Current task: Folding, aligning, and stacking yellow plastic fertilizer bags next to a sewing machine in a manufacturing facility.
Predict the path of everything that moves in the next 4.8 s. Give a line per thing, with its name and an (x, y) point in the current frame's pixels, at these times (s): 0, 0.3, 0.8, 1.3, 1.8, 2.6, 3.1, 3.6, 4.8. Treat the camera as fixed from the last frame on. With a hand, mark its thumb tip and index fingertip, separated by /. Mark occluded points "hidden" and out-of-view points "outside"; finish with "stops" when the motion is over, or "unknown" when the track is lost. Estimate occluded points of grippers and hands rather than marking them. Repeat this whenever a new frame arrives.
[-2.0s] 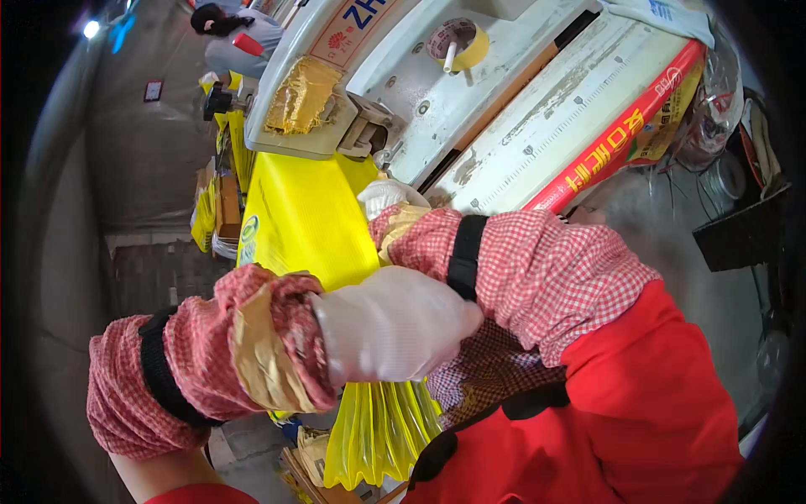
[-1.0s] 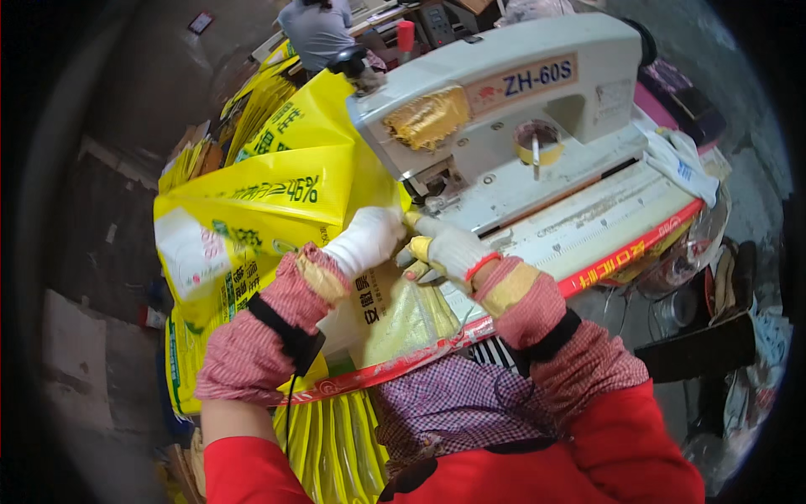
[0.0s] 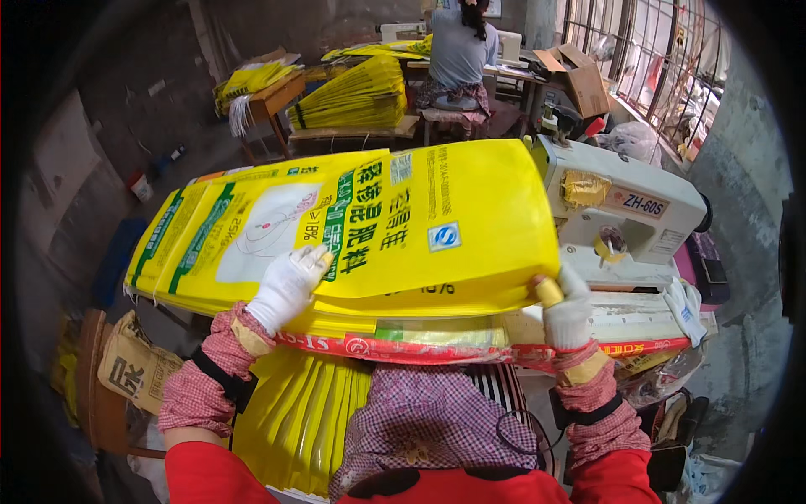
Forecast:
yellow plastic fertilizer bag: (371, 227) (338, 257) (298, 290) (252, 334) (282, 305) (142, 333) (223, 419) (243, 401) (231, 438)
yellow plastic fertilizer bag: (170, 246) (170, 246) (170, 246) (170, 246) (170, 246) (170, 246) (170, 246) (170, 246) (334, 258)
left hand: (315, 286)/(327, 253) (248, 289)/(260, 277) (361, 437)/(356, 417) (301, 439)/(292, 422) (306, 408)/(326, 387) (149, 387)/(156, 377) (334, 486)/(332, 484) (301, 470)/(291, 453) (348, 362)/(359, 340)
right hand: (534, 280)/(529, 268) (459, 371)/(444, 358) (391, 317)/(388, 307) (438, 302)/(431, 301) (437, 273)/(425, 249) (267, 303)/(270, 295) (353, 378)/(356, 377) (359, 371)/(349, 361) (442, 302)/(433, 301)

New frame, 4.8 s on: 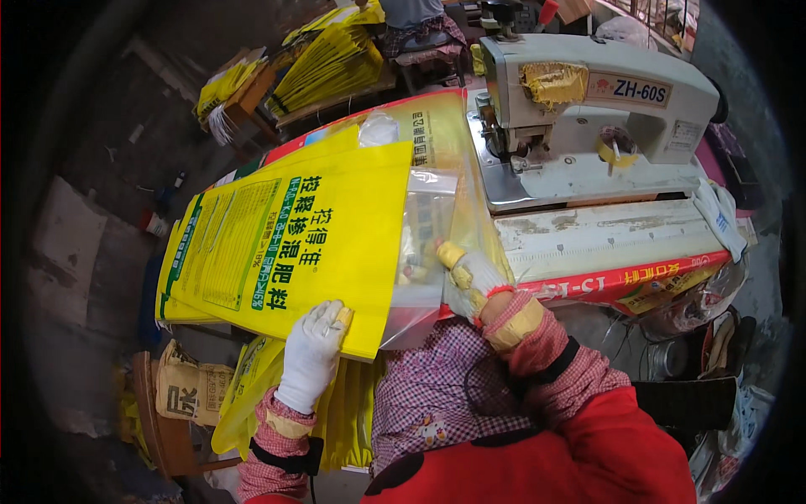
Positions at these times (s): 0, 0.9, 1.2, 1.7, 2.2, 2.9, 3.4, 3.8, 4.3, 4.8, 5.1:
yellow plastic fertilizer bag: (296, 239) (277, 240) (279, 220) (287, 259) (284, 281) (326, 244) (373, 251) (379, 252) (368, 257) (426, 305) (433, 293)
left hand: (343, 337)/(347, 312) (277, 252)/(281, 264) (266, 260)/(263, 267) (400, 376)/(391, 364) (374, 238)/(376, 233) (391, 21)/(387, 20) (434, 60)/(420, 61) (438, 65)/(429, 65) (419, 74)/(415, 74) (460, 150)/(462, 148) (473, 145)/(477, 142)
right hand: (432, 251)/(426, 252) (416, 247)/(414, 229) (373, 207)/(372, 205) (359, 177)/(362, 179) (321, 278)/(317, 254) (368, 375)/(352, 360) (515, 238)/(531, 215) (489, 254)/(492, 236) (456, 271)/(459, 260) (546, 294)/(522, 283) (534, 301)/(530, 284)

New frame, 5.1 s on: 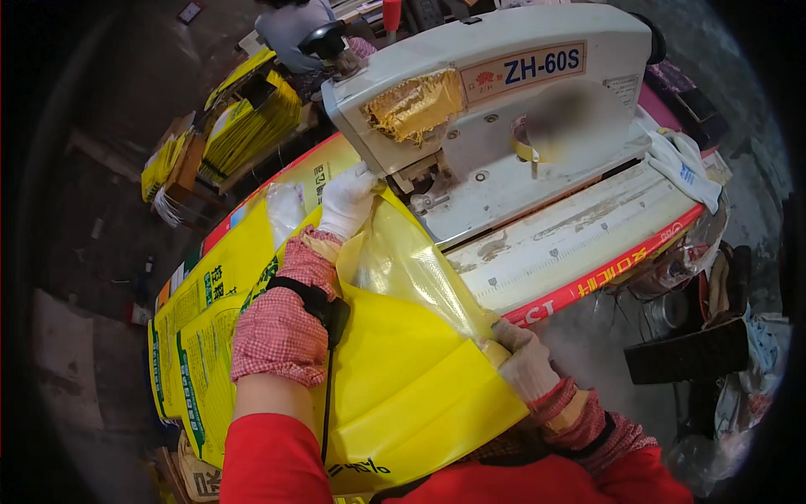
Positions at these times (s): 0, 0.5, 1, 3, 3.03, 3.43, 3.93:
yellow plastic fertilizer bag: (365, 365) (351, 361) (322, 268) (318, 263) (316, 264) (314, 212) (320, 215)
left hand: (377, 185)/(380, 180) (377, 208)/(382, 200) (317, 140)/(328, 132) (382, 416)/(378, 406) (409, 429)/(404, 416) (398, 377)/(377, 348) (396, 405)/(384, 389)
right hand: (477, 343)/(472, 321) (493, 343)/(482, 341) (404, 240)/(406, 232) (401, 263)/(404, 258) (393, 273)/(397, 268) (400, 316)/(391, 305) (403, 247)/(381, 253)

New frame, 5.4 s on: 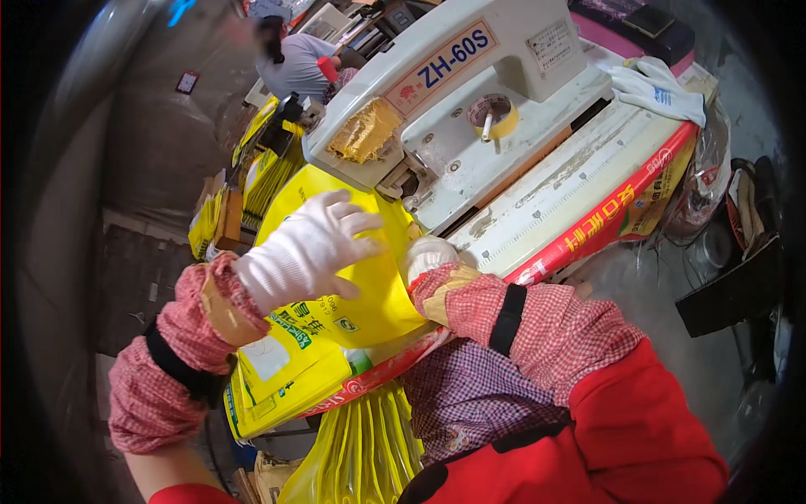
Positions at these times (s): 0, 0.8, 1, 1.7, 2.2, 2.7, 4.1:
yellow plastic fertilizer bag: (334, 258) (261, 269) (233, 249) (218, 370) (274, 368) (267, 384) (253, 414)
left hand: (345, 296)/(366, 250) (417, 293)/(411, 290) (374, 233)/(372, 231) (274, 347)/(235, 316) (276, 391)/(273, 378) (390, 449)/(371, 438) (248, 428)/(246, 417)
right hand: (412, 290)/(406, 279) (414, 238)/(414, 228) (394, 264)/(392, 234) (361, 307)/(358, 296) (381, 415)/(367, 405) (378, 330)/(365, 326) (337, 326)/(320, 311)

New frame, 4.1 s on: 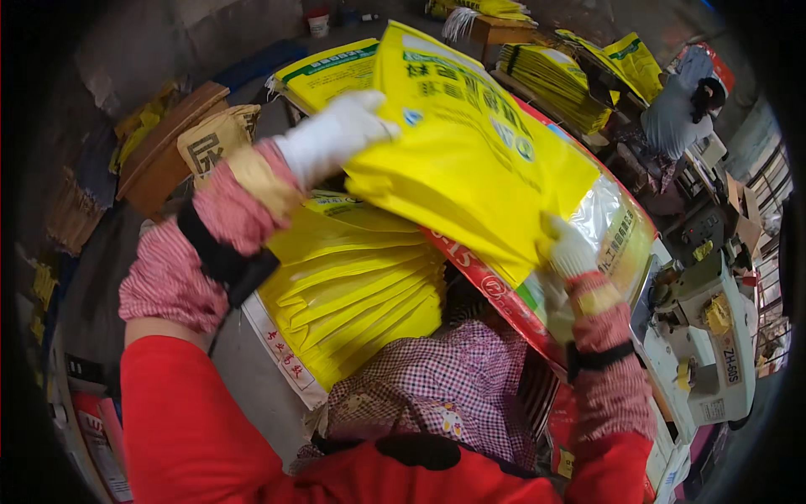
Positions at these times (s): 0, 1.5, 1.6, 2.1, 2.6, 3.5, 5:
yellow plastic fertilizer bag: (453, 151) (349, 255) (363, 252) (376, 236) (376, 236) hidden hidden
yellow plastic fertilizer bag: (340, 76) (340, 76) (340, 76) (462, 146) (470, 154) (472, 158) (406, 182)
left hand: (401, 129)/(411, 120) (320, 332)/(327, 302) (338, 333)/(347, 314) (555, 246)/(559, 234) (535, 278)/(541, 272) (517, 109)/(508, 111) (564, 184)/(565, 187)
right hand: (539, 240)/(546, 212) (452, 296)/(457, 277) (457, 297)/(462, 278) (462, 354)/(454, 333) (553, 273)/(543, 277) (548, 286)/(551, 288) (464, 200)/(457, 199)

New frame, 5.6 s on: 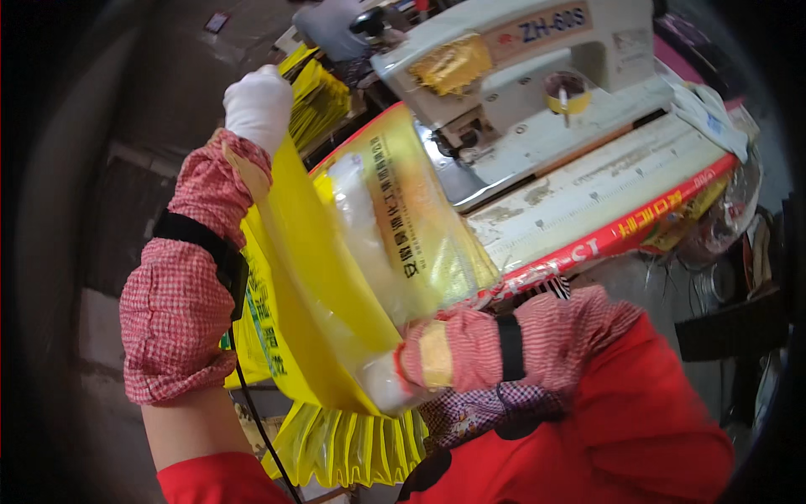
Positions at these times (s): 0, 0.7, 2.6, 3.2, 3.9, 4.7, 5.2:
yellow plastic fertilizer bag: (302, 296) (356, 286) (426, 319) (395, 247) (359, 215) (347, 220) (347, 197)
left hand: (274, 94)/(273, 88) (354, 73)/(329, 90) (431, 160)/(438, 150) (420, 134)/(416, 125) (419, 363)/(361, 305) (400, 363)/(392, 354) (384, 209)/(390, 199)
right hand: (384, 389)/(379, 386) (460, 254)/(461, 211) (554, 305)/(542, 276) (468, 186)/(465, 184) (458, 202)/(456, 195) (471, 233)/(463, 230) (413, 221)/(401, 216)

